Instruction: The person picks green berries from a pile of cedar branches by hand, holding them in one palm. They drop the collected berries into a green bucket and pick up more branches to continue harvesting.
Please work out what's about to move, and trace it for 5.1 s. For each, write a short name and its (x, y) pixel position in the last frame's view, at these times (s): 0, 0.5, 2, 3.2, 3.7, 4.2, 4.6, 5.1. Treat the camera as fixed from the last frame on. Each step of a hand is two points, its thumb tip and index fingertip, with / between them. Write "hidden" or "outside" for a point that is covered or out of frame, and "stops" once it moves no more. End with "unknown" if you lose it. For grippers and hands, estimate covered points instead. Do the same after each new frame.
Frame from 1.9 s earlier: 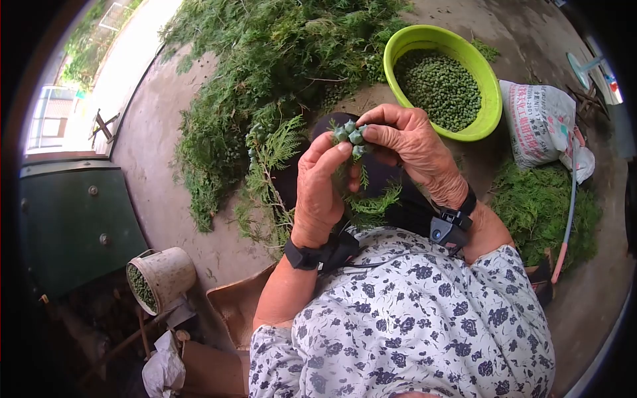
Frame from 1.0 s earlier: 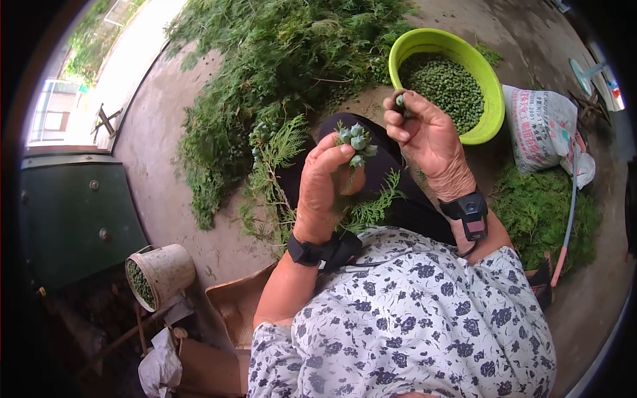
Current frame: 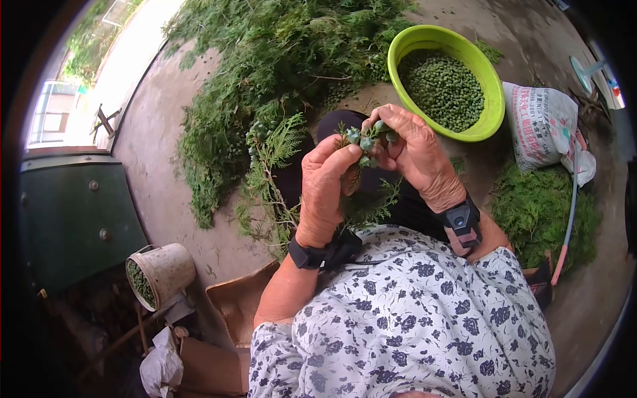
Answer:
first handful of green berries: (384, 131) (386, 133) hidden (385, 164) (385, 159) (408, 129) (396, 156) hidden
left hand: (356, 149)/(361, 146) (365, 150)/(367, 155) (358, 139)/(361, 144) (352, 144)/(344, 118) (351, 139)/(343, 117) (354, 143)/(346, 118) (363, 147)/(348, 108) (361, 150)/(347, 113)
right hand: (388, 105)/(373, 121) (361, 137)/(360, 131) (379, 118)/(372, 126) (373, 126)/(362, 143) (375, 128)/(368, 127) (405, 99)/(399, 99) (378, 133)/(368, 129) (377, 150)/(363, 135)

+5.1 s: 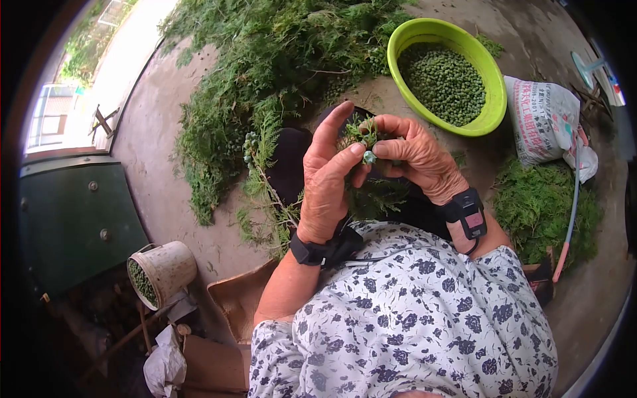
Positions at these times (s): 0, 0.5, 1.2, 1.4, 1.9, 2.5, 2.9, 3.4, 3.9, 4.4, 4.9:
forked cedar branch with berries: (366, 193) (363, 194) (365, 191) (368, 191) (389, 191) (381, 177) (315, 193) (318, 185) (316, 183) (253, 159) (291, 164)
first handful of green berries: hidden hidden hidden (398, 153) (470, 79) hidden hidden hidden hidden hidden hidden
left hand: (362, 148)/(347, 108) (358, 144)/(340, 107) (357, 138)/(337, 106) (359, 136)/(348, 110) (393, 160)/(397, 130) (353, 117)/(354, 108) (370, 123)/(343, 107) (224, 181)/(228, 181) (258, 171)/(265, 171) (220, 150)/(209, 135) (272, 128)/(270, 113)
right hand: (378, 147)/(363, 131) (374, 150)/(370, 139) (370, 136)/(365, 137) (386, 119)/(374, 129) (499, 65)/(482, 74) (383, 147)/(372, 122) (363, 143)/(359, 129) (392, 141)/(393, 138) (392, 148)/(392, 142) (411, 72)/(400, 58) (281, 140)/(279, 102)

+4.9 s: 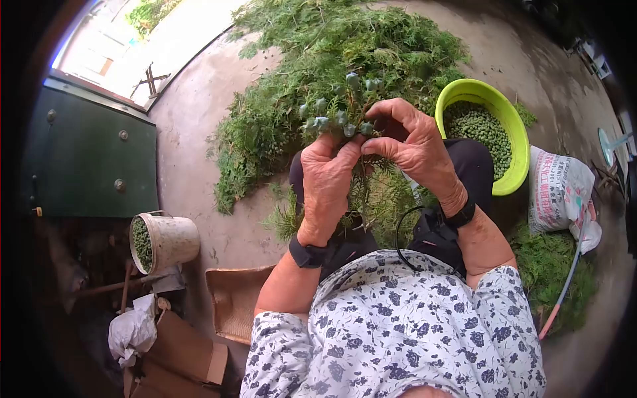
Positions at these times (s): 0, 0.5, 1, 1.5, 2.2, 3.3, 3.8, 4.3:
forked cedar branch with berries: (364, 169) (378, 189) (385, 190) (388, 195) (392, 194) stops
left hand: (359, 137)/(360, 125) (380, 162)/(382, 155) (386, 166)/(383, 170) (384, 169)/(388, 163) (387, 170)/(387, 172) (389, 168)/(392, 164) (389, 163)/(392, 153) (386, 162)/(392, 156)
right hand: (364, 148)/(370, 119) (390, 153)/(385, 151) (397, 155)/(392, 143) (391, 165)/(393, 157) (410, 154)/(403, 147) (413, 152)/(405, 146) (396, 156)/(394, 154) (417, 147)/(405, 146)

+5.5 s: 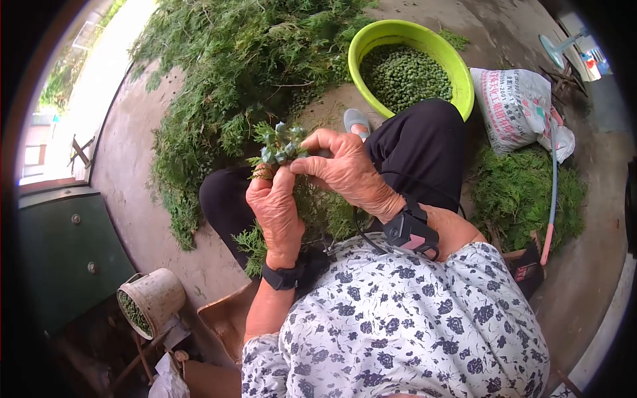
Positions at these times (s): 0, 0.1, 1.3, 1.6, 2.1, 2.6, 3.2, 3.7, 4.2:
forked cedar branch with berries: (314, 197) (313, 200) (314, 192) (315, 193) (316, 191) (324, 190) (330, 190) (332, 196) (329, 199)
second handful of green berries: hidden hidden (323, 150) (328, 136) (344, 151) hidden hidden hidden hidden
left hand: (287, 166)/(289, 157) (288, 165)/(290, 159) (295, 163)/(298, 159) (295, 161)/(296, 156) (302, 165)/(305, 164) (300, 164)/(307, 153) (309, 164)/(315, 157) (324, 167)/(333, 161) (316, 164)/(319, 178)
right hand: (296, 165)/(299, 160) (297, 161)/(300, 155) (304, 156)/(310, 142) (306, 149)/(302, 141) (330, 115)/(323, 130) (467, 41)/(439, 48) (429, 65)/(424, 67) (327, 135)/(309, 120) (318, 134)/(313, 124)

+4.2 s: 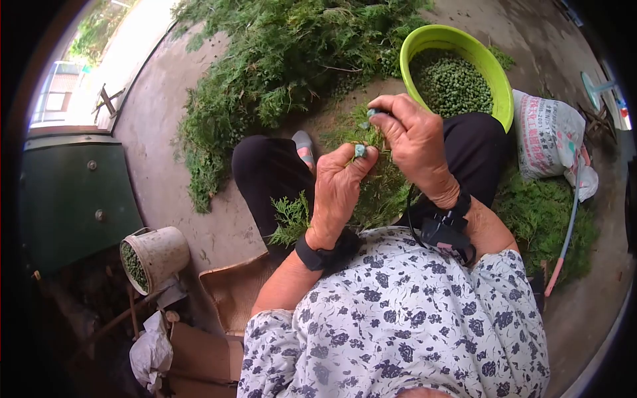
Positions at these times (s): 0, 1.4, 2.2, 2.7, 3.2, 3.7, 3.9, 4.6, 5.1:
forked cedar branch with berries: (376, 181) (364, 172) (363, 179) (361, 179) (355, 179) (348, 178) (347, 180) (338, 193) (340, 190)
left hand: (371, 144)/(368, 159) (336, 135)/(336, 127) (352, 138)/(354, 132) (346, 132)/(349, 139) (328, 138)/(334, 136) (323, 145)/(324, 142) (326, 144)/(327, 141) (330, 148)/(330, 143) (334, 144)/(328, 139)
right hand: (378, 116)/(375, 106) (415, 87)/(403, 83) (348, 122)/(341, 106) (348, 117)/(352, 107) (346, 118)/(338, 114) (348, 118)/(345, 113) (337, 125)/(327, 112) (327, 137)/(330, 121) (350, 114)/(343, 120)

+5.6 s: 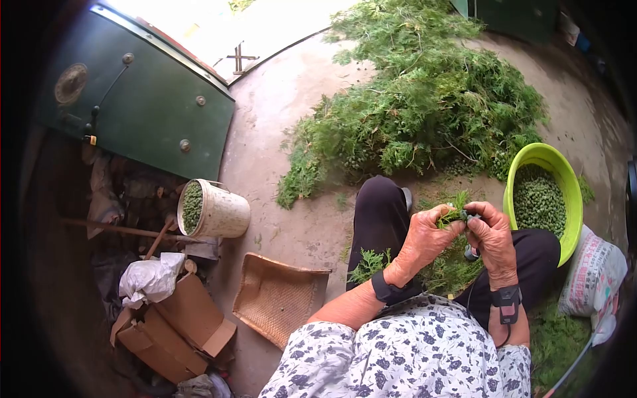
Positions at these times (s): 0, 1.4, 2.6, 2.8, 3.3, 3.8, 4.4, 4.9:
forked cedar branch with berries: (446, 257) (446, 253) (453, 242) (456, 245) (466, 253) (459, 250) (456, 261) (458, 262)
left hand: (464, 226)/(459, 216) (457, 227)/(454, 223) (454, 214)/(449, 188) (458, 216)/(447, 185) (472, 231)/(466, 201) (464, 226)/(464, 223) (472, 231)/(473, 232) (469, 232)/(470, 234)
right hand: (473, 216)/(469, 211) (461, 227)/(461, 214) (574, 213)/(579, 220) (578, 217)/(579, 222) (486, 206)/(475, 199) (479, 216)/(480, 210) (491, 207)/(482, 214) (499, 203)/(488, 201)

